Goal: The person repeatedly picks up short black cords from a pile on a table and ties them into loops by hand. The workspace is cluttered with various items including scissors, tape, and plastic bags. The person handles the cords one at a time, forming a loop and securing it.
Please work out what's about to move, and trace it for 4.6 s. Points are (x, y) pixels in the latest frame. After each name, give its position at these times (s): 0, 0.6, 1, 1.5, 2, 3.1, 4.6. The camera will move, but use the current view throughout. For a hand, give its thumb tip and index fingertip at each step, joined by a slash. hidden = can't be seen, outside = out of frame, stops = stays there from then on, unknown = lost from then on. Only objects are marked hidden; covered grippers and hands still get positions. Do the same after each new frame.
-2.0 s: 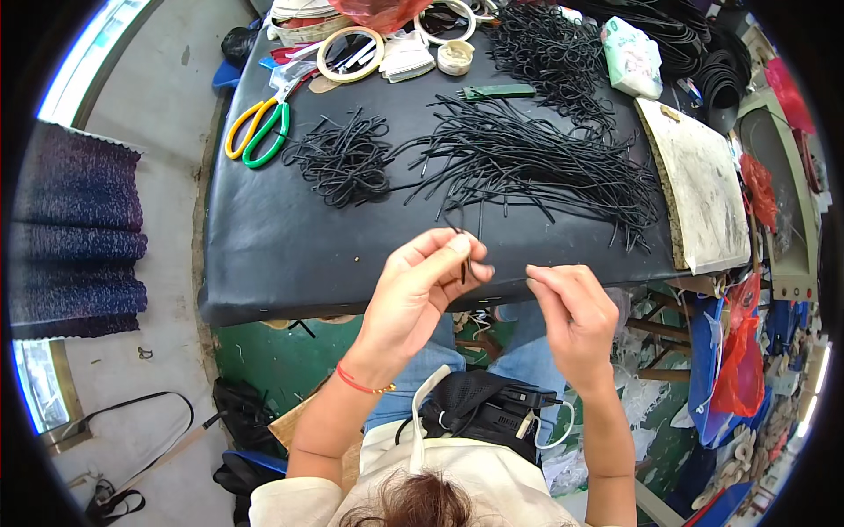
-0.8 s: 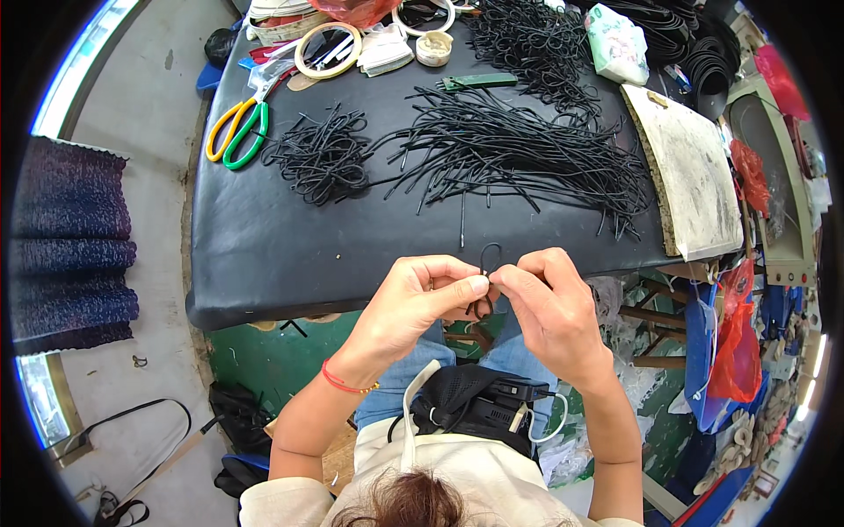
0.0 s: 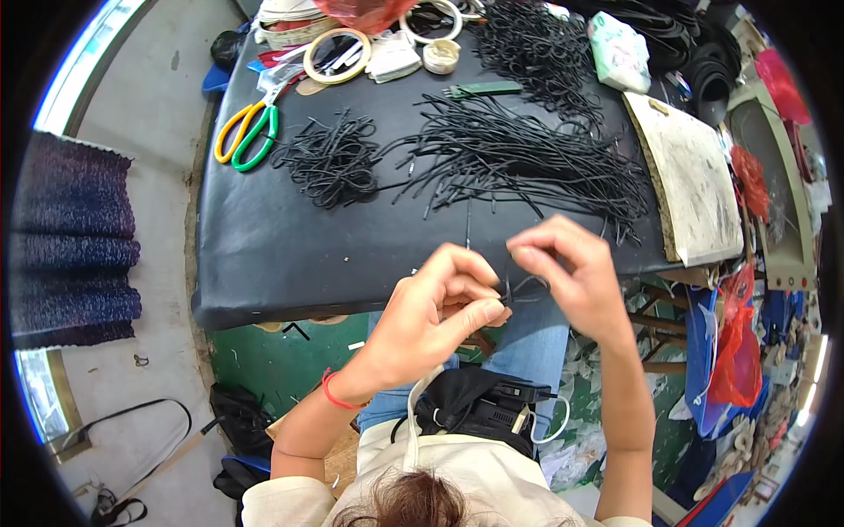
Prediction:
short black cord: (508, 292) (494, 272) (502, 268) (508, 301) (518, 297) (509, 285) (504, 311)
left hand: (489, 295)/(490, 265) (484, 277)/(490, 256) (495, 280)/(490, 257) (497, 310)/(504, 268) (512, 316)/(508, 309) (501, 297)/(499, 290) (504, 307)/(509, 317)
right hand: (521, 263)/(516, 251) (498, 306)/(492, 293) (503, 284)/(511, 282) (510, 276)/(509, 278) (525, 264)/(525, 273) (520, 286)/(518, 283) (519, 285)/(519, 285)

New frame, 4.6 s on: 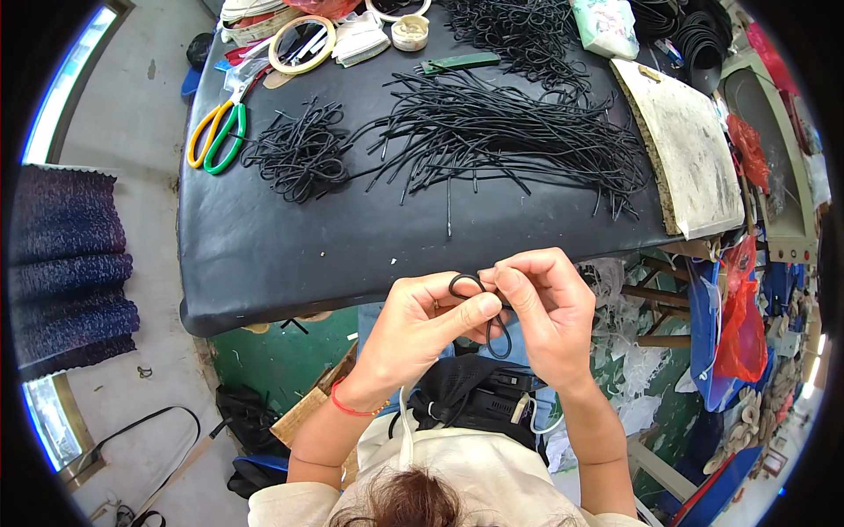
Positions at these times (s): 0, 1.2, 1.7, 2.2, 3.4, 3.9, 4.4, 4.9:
short black cord: (491, 300) (499, 287) (492, 280) (481, 271) hidden hidden hidden hidden
short black cord: hidden hidden hidden hidden (454, 210) (450, 221) (464, 251) (462, 260)
left hand: (490, 297)/(497, 306) (496, 302)/(495, 292) (490, 293)/(488, 293) (463, 273)/(464, 276) (457, 235)/(467, 228) (438, 230)/(452, 221) (450, 255)/(464, 251) (451, 265)/(453, 263)
right hand: (506, 272)/(506, 271) (509, 260)/(515, 282) (506, 293)/(498, 284) (513, 266)/(496, 257) (498, 218)/(499, 199) (474, 250)/(470, 220) (490, 259)/(492, 241) (500, 306)/(491, 281)

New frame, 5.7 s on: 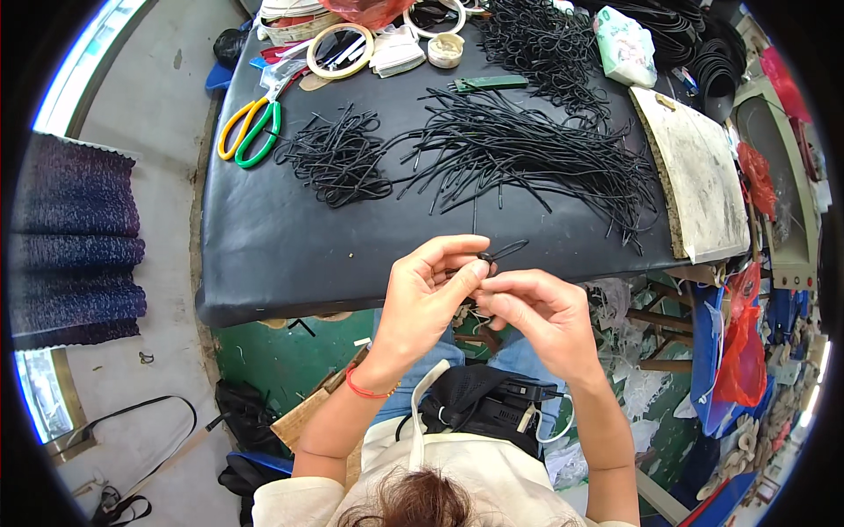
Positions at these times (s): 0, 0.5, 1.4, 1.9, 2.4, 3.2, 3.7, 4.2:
short black cord: (488, 258) (497, 261) (508, 291) (520, 280) (514, 272) (503, 264) (509, 268) (517, 278)
left hand: (480, 265)/(486, 248) (488, 274)/(480, 251) (501, 305)/(502, 301) (497, 301)/(503, 292) (514, 277)/(523, 270) (494, 268)/(497, 253) (504, 276)/(504, 262) (516, 290)/(517, 284)
right hand: (498, 298)/(486, 285) (505, 276)/(507, 266) (518, 263)/(511, 281) (536, 238)/(523, 266) (527, 260)/(518, 250) (527, 277)/(522, 261) (525, 288)/(517, 276) (528, 270)/(526, 279)

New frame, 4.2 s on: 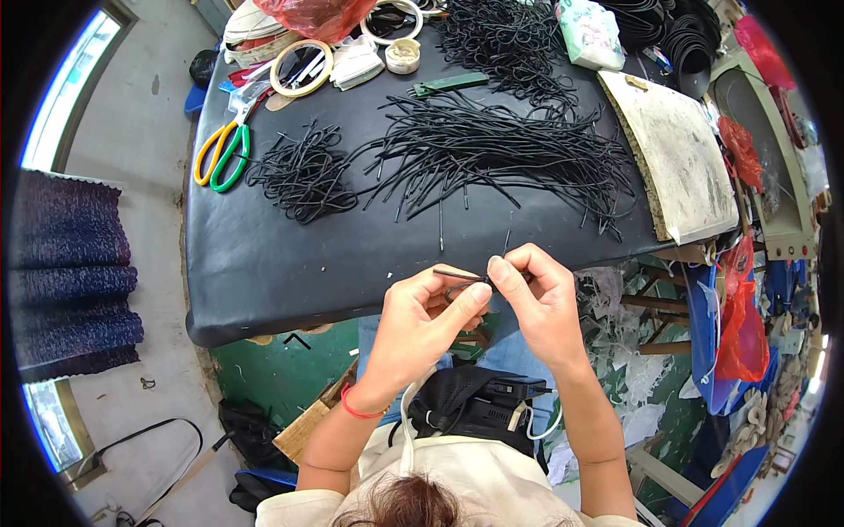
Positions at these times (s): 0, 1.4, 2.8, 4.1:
short black cord: (485, 278) (478, 263) (474, 254) (484, 248)
left hand: (485, 290)/(488, 283) (468, 271)/(473, 260) (429, 245)/(451, 240) (459, 261)/(465, 241)
right hand: (495, 269)/(495, 278) (519, 257)/(506, 257) (536, 231)/(481, 250) (496, 255)/(498, 236)

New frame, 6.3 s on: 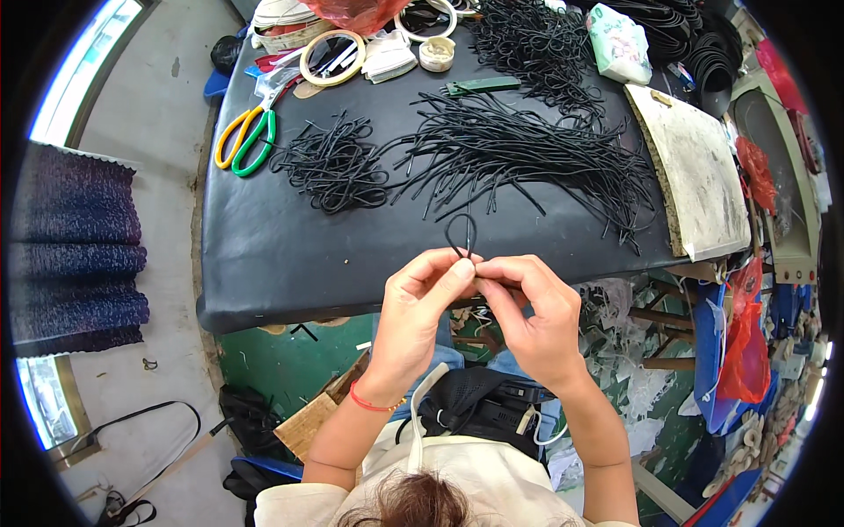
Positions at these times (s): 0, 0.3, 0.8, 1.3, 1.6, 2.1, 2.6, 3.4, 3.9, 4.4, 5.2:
short black cord: (466, 250) (470, 267) (484, 278) (489, 287) (478, 279) (483, 280) (490, 277) (490, 305) (495, 293) (508, 280) (499, 282)
left hand: (458, 260)/(470, 256) (458, 269)/(470, 264) (478, 291)/(486, 287) (474, 299)/(482, 285) (468, 287)/(476, 272) (475, 286)/(477, 267) (482, 289)/(477, 267) (484, 313)/(472, 262) (490, 307)/(494, 307) (494, 304)/(503, 298) (490, 289)/(493, 290)
right hand: (491, 283)/(486, 260) (510, 280)/(517, 264) (515, 283)/(522, 271) (509, 293)/(504, 283) (501, 310)/(489, 293) (492, 297)/(497, 296) (491, 288)/(501, 294) (495, 281)/(497, 292) (505, 277)/(499, 290) (515, 257)/(513, 273) (510, 301)/(502, 293)

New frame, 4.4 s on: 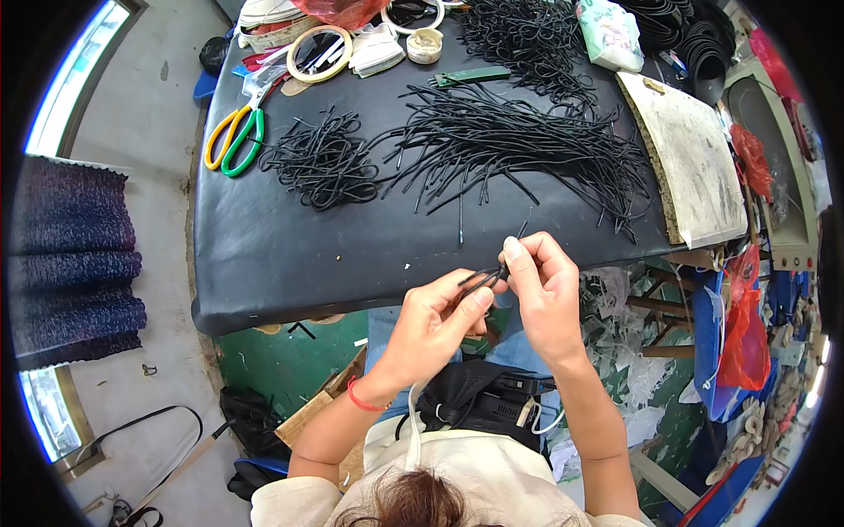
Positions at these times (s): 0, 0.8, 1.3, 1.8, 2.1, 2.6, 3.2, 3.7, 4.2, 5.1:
short black cord: (501, 271) (491, 273) (495, 277) (502, 290) (496, 277) (506, 273) (500, 279) (496, 278) (495, 279) (495, 261)
left hand: (487, 296)/(497, 290) (483, 281)/(486, 281) (491, 276)/(503, 277) (492, 292)/(503, 296) (484, 278)/(494, 273) (491, 286)/(491, 277) (488, 284)/(489, 277) (491, 286)/(489, 285) (490, 288)/(489, 290) (488, 271)/(491, 261)
right hand: (508, 247)/(506, 263) (503, 293)/(496, 285) (527, 257)/(523, 253) (523, 252)/(507, 266) (532, 241)/(514, 238) (508, 282)/(508, 261) (518, 263)/(504, 269) (511, 285)/(503, 282) (513, 290)/(503, 282) (542, 241)/(505, 259)

